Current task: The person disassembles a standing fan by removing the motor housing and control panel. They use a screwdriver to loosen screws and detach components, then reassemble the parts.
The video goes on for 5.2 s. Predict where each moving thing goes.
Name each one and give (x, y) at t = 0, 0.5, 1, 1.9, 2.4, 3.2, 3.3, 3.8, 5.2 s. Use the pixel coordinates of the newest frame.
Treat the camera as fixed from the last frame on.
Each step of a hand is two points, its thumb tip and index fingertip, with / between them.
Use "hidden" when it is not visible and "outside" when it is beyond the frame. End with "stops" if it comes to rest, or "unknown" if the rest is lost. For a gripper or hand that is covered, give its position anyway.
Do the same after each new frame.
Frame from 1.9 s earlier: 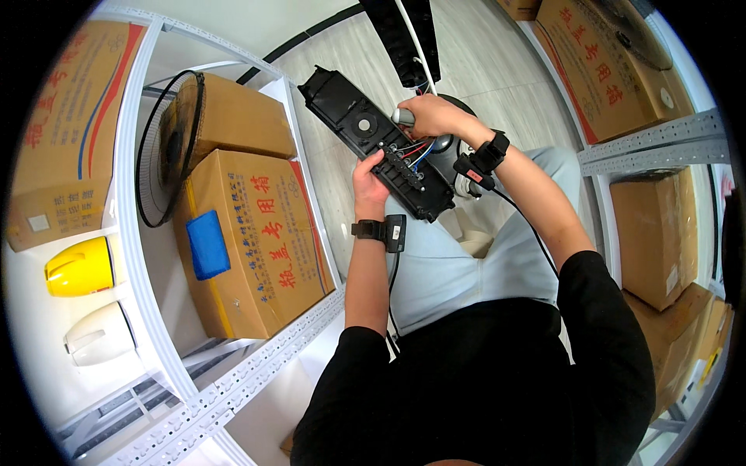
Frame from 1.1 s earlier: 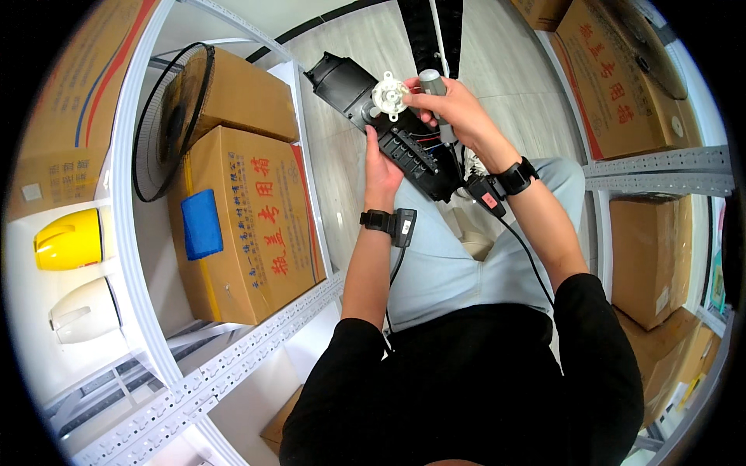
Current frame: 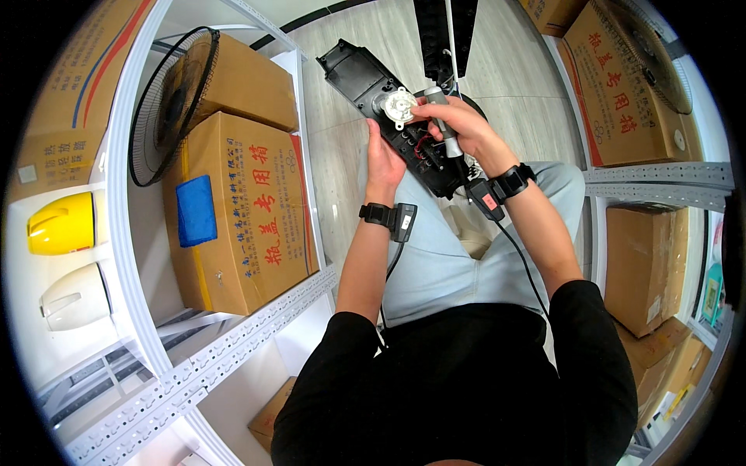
black fan control panel: (394, 122) (393, 121) (395, 126) (398, 129) (404, 133) (408, 133) (409, 135) (422, 141) (418, 141)
gray-handled screwdriver: (446, 133) (437, 132) (427, 115) (423, 117) (495, 95) (484, 108) (477, 107) (472, 109) (450, 106)
round white timer switch: (400, 107) (392, 108) (393, 113) (391, 115) (394, 115) (397, 114) (399, 114) (418, 120) (410, 115)
left hand: (363, 117)/(397, 101) (371, 117)/(404, 105) (375, 117)/(400, 106) (383, 118)/(395, 110) (389, 118)/(393, 108) (393, 118)/(388, 107) (396, 117)/(391, 108) (410, 120)/(407, 112) (405, 117)/(402, 111)
right hand: (414, 108)/(413, 107) (403, 112)/(405, 109) (402, 120)/(411, 115) (403, 119)/(418, 108) (468, 83)/(477, 75) (486, 105)/(492, 94) (478, 107)/(486, 95) (471, 108)/(479, 98) (449, 113)/(459, 96)

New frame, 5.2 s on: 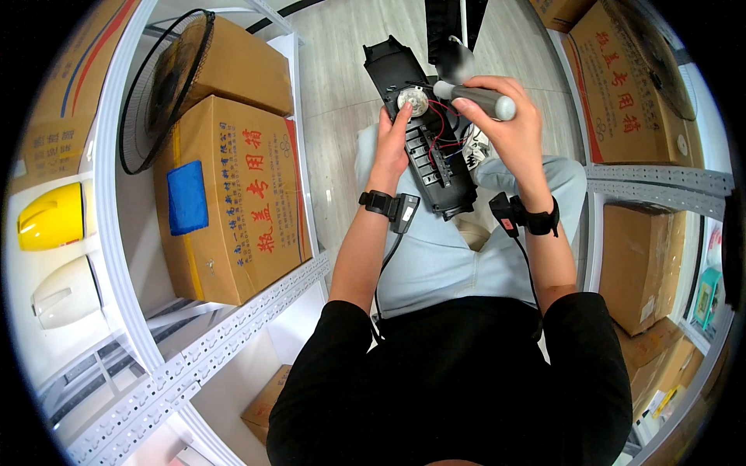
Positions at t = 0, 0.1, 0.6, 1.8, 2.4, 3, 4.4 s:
gray-handled screwdriver: (459, 94) (448, 92) (455, 89) (477, 108) (473, 111) (468, 115) (458, 118)
left hand: (407, 104)/(405, 97) (408, 104)/(406, 97) (408, 105)/(397, 91) (398, 103)/(407, 101) (398, 103)/(406, 101) (390, 103)/(397, 101) (415, 120)/(402, 92)
right hand: (458, 102)/(470, 85) (448, 101)/(458, 84) (455, 95)/(465, 81) (490, 106)/(491, 96) (484, 116)/(487, 104) (479, 123)/(483, 111) (463, 123)/(476, 105)

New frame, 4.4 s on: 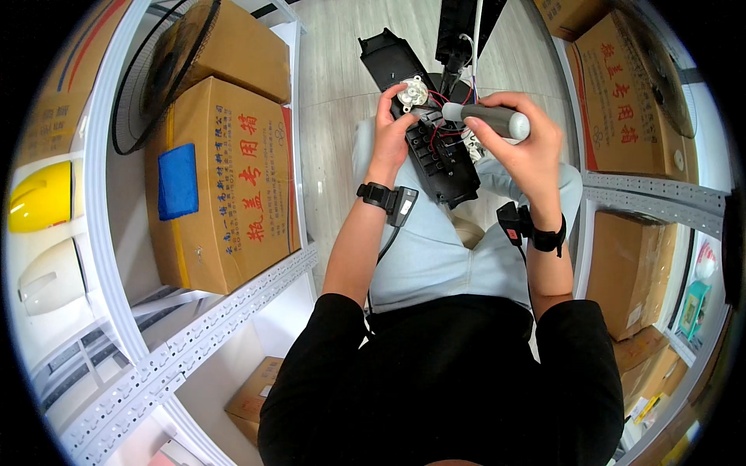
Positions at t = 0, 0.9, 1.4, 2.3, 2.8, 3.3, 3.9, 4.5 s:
gray-handled screwdriver: (467, 114) (440, 103) (434, 92) (433, 85) (433, 91) (429, 94) (435, 91) (424, 111)
right hand: (471, 120)/(486, 102) (431, 111)/(445, 76) (432, 99)/(422, 68) (423, 93)/(415, 55) (423, 96)/(414, 58) (428, 102)/(413, 61) (433, 99)/(426, 59) (435, 127)/(421, 89)

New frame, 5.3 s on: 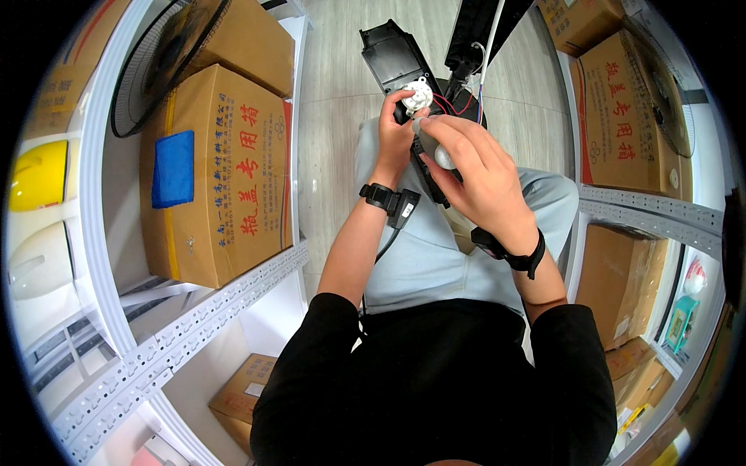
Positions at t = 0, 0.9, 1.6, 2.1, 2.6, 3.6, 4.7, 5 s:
gray-handled screwdriver: (430, 139) (435, 124) (444, 114) (457, 109) (454, 82) (486, 104) (482, 104) (484, 92)
right hand: (436, 161)/(426, 124) (430, 135)/(438, 106) (448, 130)/(458, 96) (461, 121)/(473, 86) (456, 91)/(475, 68) (492, 113)/(515, 90) (491, 122)/(501, 92) (496, 106)/(511, 80)

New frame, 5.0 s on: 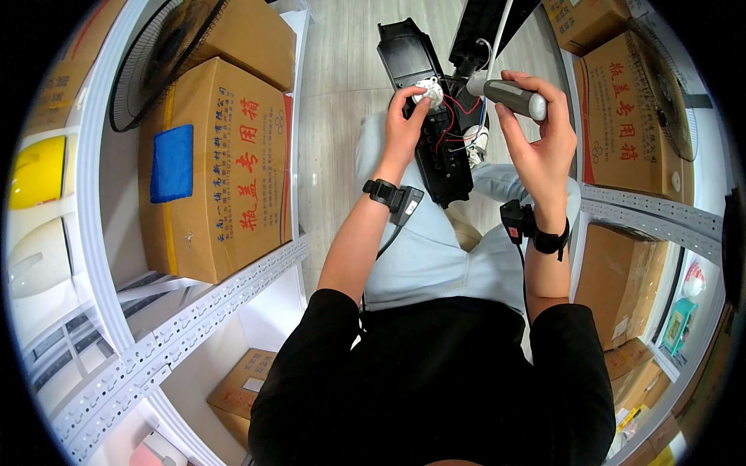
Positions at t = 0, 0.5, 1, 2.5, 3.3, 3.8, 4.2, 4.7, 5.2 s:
gray-handled screwdriver: (491, 90) (484, 88) (477, 79) (476, 81) (488, 83) stops
left hand: (428, 101)/(424, 92) (429, 101)/(426, 93) (430, 101)/(426, 92) (430, 101)/(416, 78) (431, 100)/(402, 77) (429, 101)/(397, 77) stops
right hand: (502, 104)/(518, 78) (494, 99)/(508, 74) (478, 87)/(493, 53) (476, 82)/(498, 47) (489, 86)/(508, 53) (493, 92)/(510, 59) (491, 91)/(519, 62) (504, 87)/(527, 62) (498, 88)/(513, 60)

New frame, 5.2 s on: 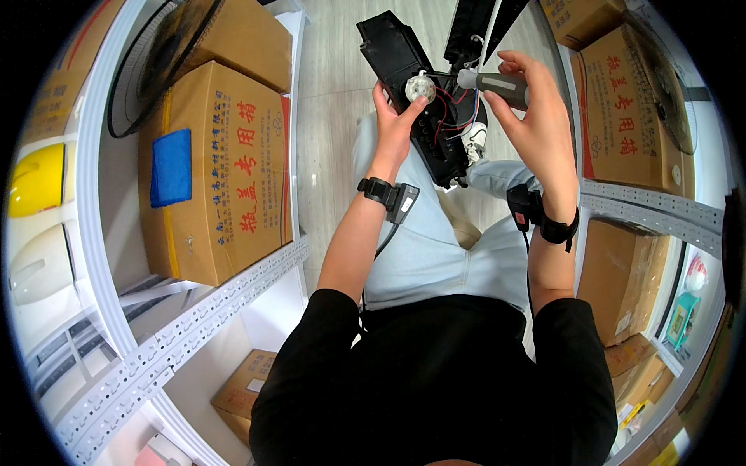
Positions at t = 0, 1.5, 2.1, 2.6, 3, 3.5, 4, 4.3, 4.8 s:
black fan control panel: (416, 101) (414, 101) (413, 102) (414, 101) (413, 100) (408, 100) (406, 101) (388, 107) (384, 110)
gray-handled screwdriver: (483, 82) (477, 120) (477, 117) (470, 117) (471, 117) (521, 116) (548, 117) (542, 120) (530, 129)
round white timer switch: (420, 89) (415, 87) (415, 88) (417, 87) (416, 88) (411, 86) (408, 88) (373, 85) (367, 90)
left hand: (424, 99)/(390, 74) (403, 89)/(402, 76) (402, 89)/(403, 77) (403, 89)/(403, 77) (403, 89)/(401, 77) (397, 89)/(391, 74) (393, 89)/(399, 77) (353, 91)/(376, 76) (346, 96)/(374, 80)
right hand: (490, 83)/(505, 55) (489, 131)/(503, 114) (489, 127)/(503, 113) (477, 128)/(495, 109) (477, 126)/(500, 108) (537, 120)/(560, 107) (558, 113)/(572, 100) (554, 117)/(566, 112) (529, 118)/(537, 111)

